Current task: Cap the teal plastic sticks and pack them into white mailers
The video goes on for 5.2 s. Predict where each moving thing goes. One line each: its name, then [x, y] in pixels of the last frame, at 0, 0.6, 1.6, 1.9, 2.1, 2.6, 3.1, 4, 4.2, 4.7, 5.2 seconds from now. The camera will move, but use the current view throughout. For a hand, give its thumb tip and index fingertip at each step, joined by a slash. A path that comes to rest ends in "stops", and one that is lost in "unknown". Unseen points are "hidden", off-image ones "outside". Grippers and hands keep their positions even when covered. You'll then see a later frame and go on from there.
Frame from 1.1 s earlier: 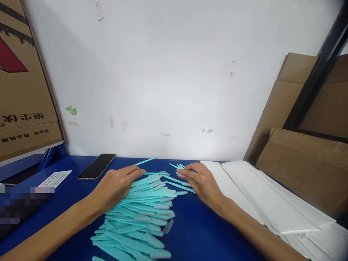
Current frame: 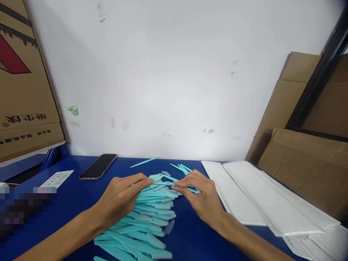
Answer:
teal plastic stick: [164, 183] [168, 172] [198, 175] [198, 175] hidden hidden hidden hidden hidden hidden hidden
teal plastic stick: [144, 162] [144, 162] [144, 162] [144, 162] [140, 168] [149, 165] [153, 172] [155, 174] [157, 175] [160, 178] [157, 177]
left hand: [143, 184]/[154, 181] [139, 170]/[150, 164] [135, 173]/[140, 170] unknown
right hand: [176, 186]/[175, 188] [185, 176]/[179, 171] [173, 188]/[164, 173] [177, 184]/[170, 172] [181, 178]/[176, 176] [186, 174]/[183, 178] [189, 172]/[186, 171] [184, 170]/[182, 171] [184, 170]/[182, 170] [181, 174]/[180, 173] [179, 177]/[176, 172]

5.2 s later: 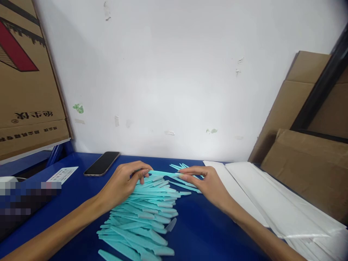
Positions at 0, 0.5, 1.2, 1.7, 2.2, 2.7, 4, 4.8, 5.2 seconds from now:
teal plastic stick: [162, 174] [144, 171] hidden hidden hidden hidden hidden hidden hidden
small bunch of teal sticks: [181, 167] [185, 173] [180, 171] [157, 168] [158, 171] [157, 170] [151, 170] stops
left hand: [147, 168]/[152, 173] [134, 170]/[135, 174] [147, 176]/[149, 179] [143, 169]/[147, 172] [141, 171]/[146, 165] [138, 169]/[147, 167] [135, 165]/[144, 165] [121, 172]/[131, 162] [119, 172]/[131, 162]
right hand: [181, 176]/[179, 171] [189, 189]/[188, 168] [189, 175]/[187, 171] [163, 170]/[162, 166] [188, 167]/[187, 165] [174, 166]/[172, 163] [184, 152]/[173, 154] [185, 176]/[182, 168] [185, 176]/[182, 168]

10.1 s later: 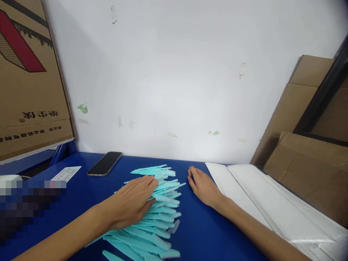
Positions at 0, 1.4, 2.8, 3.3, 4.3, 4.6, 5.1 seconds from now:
large bundle of teal sticks: [160, 191] [155, 174] [111, 150] [117, 153] [148, 178] [157, 188] [158, 187]
left hand: [153, 198]/[158, 191] [154, 180]/[153, 177] [124, 150]/[118, 166] [127, 151]/[127, 163] [160, 173]/[157, 188] [175, 195]/[155, 208] [172, 193]/[166, 214]
right hand: [191, 176]/[190, 179] [183, 186]/[176, 171] [178, 204]/[162, 194] [175, 207]/[162, 199] [174, 186]/[168, 183] [170, 190]/[168, 204] [173, 184]/[169, 195]

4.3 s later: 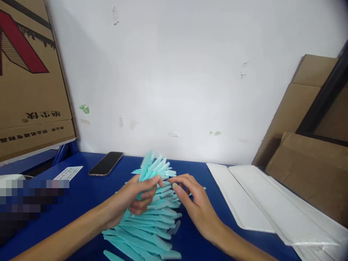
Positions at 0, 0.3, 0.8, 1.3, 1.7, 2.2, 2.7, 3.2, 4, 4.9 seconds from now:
large bundle of teal sticks: [148, 178] [158, 188] [159, 188] [159, 187] [158, 187] [154, 183] [158, 186] [163, 193] [162, 206] [172, 193]
left hand: [161, 173]/[158, 188] [176, 196]/[156, 208] [172, 193]/[167, 215] [169, 183]/[171, 203] [173, 188]/[171, 205] [167, 182]/[169, 193] [170, 188]/[171, 197] [175, 193]/[169, 222] [174, 218]/[169, 243] [169, 185]/[171, 202]
right hand: [175, 186]/[169, 184] [171, 190]/[168, 204] [174, 185]/[170, 196] [178, 179]/[171, 185] [175, 183]/[171, 191] [190, 170]/[185, 179] [183, 174]/[183, 186] [171, 186]/[177, 198] [166, 199]/[176, 203] [183, 172]/[190, 187]

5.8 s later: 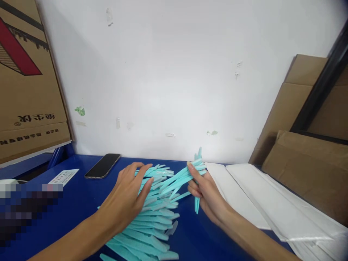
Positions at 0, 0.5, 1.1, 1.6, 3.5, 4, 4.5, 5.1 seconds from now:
large bundle of teal sticks: [182, 178] [152, 179] [151, 179] [148, 185] [144, 185] [136, 168] [141, 173] [138, 176]
white bubble mailer: [234, 193] [234, 193] [234, 193] [234, 193] hidden [229, 171] [214, 195] [213, 194]
left hand: [151, 180]/[152, 167] [171, 208]/[168, 199] [159, 201]/[161, 202] [161, 206]/[162, 207] [152, 200]/[144, 210] [149, 170]/[140, 188] [139, 174]/[132, 186] [129, 180]/[135, 184]
right hand: [189, 163]/[199, 177] [146, 164]/[148, 173] [165, 159]/[172, 135] [162, 171]/[152, 150] unknown

